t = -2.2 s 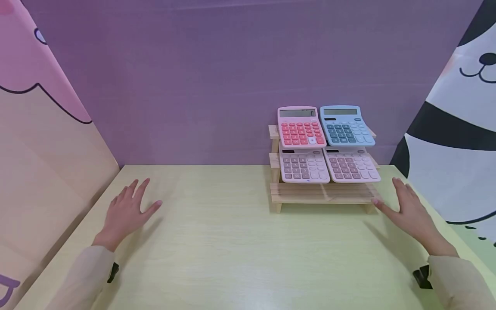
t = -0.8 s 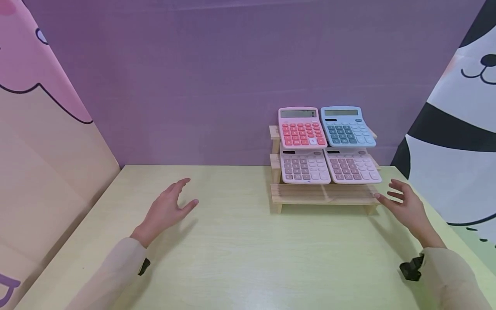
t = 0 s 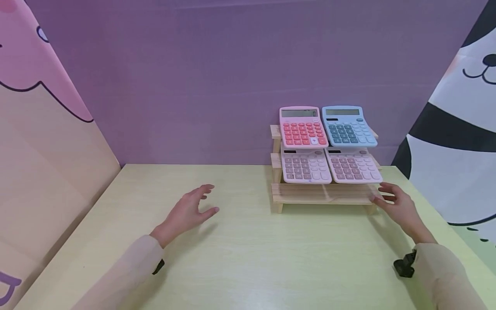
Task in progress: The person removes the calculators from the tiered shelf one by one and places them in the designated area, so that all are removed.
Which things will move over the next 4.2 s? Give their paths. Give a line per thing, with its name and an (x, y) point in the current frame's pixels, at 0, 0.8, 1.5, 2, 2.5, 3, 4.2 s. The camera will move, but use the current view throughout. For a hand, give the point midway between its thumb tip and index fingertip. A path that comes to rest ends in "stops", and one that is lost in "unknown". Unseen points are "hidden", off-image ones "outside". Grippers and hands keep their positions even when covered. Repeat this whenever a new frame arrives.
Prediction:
left hand: (226, 197) (253, 195) (274, 188) (283, 187) (289, 190) stops

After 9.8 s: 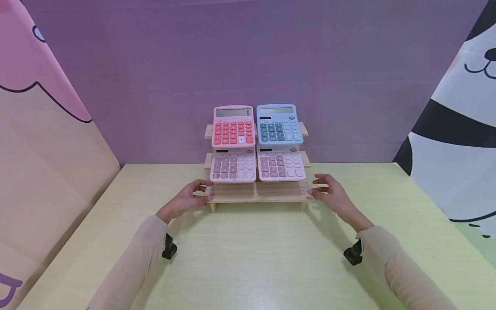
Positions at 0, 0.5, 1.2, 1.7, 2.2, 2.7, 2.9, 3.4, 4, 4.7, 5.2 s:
blue calculator: (279, 125) (279, 125) (279, 125) (279, 125) (279, 125) (279, 125) (279, 125) (279, 125) (279, 125) (284, 123) (295, 126)
right hand: (319, 182) (323, 168) (322, 152) (313, 143) (308, 140) (307, 138) (307, 138) (307, 138) (308, 137) (312, 136) (323, 138)

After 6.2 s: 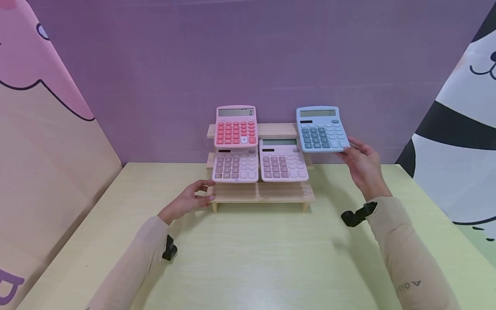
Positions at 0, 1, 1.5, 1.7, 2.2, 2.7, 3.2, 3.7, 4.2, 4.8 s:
blue calculator: (322, 129) (341, 140) (337, 153) (335, 158) (333, 164) (331, 168) (330, 169) (330, 171) stops
right hand: (350, 141) (367, 151) (364, 163) (363, 167) (359, 174) (356, 176) (354, 177) (355, 180) (353, 181) (353, 184)

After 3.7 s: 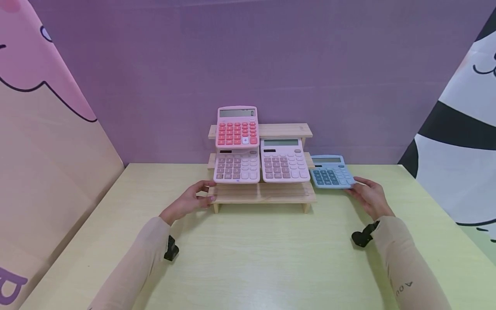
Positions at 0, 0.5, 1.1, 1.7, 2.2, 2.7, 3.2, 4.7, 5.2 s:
right hand: (357, 180) (355, 182) (355, 185) (355, 186) (356, 185) (356, 175) (344, 167) (306, 152) (292, 150)

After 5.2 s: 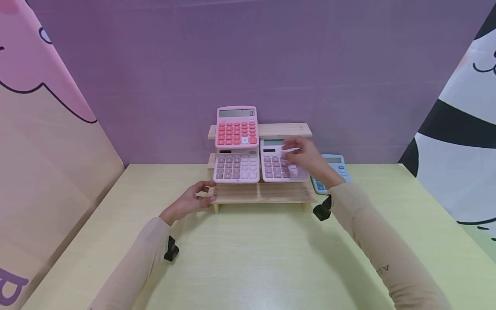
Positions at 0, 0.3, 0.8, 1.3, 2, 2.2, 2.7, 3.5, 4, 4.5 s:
right hand: (292, 150) (285, 148) (273, 144) (266, 140) stops

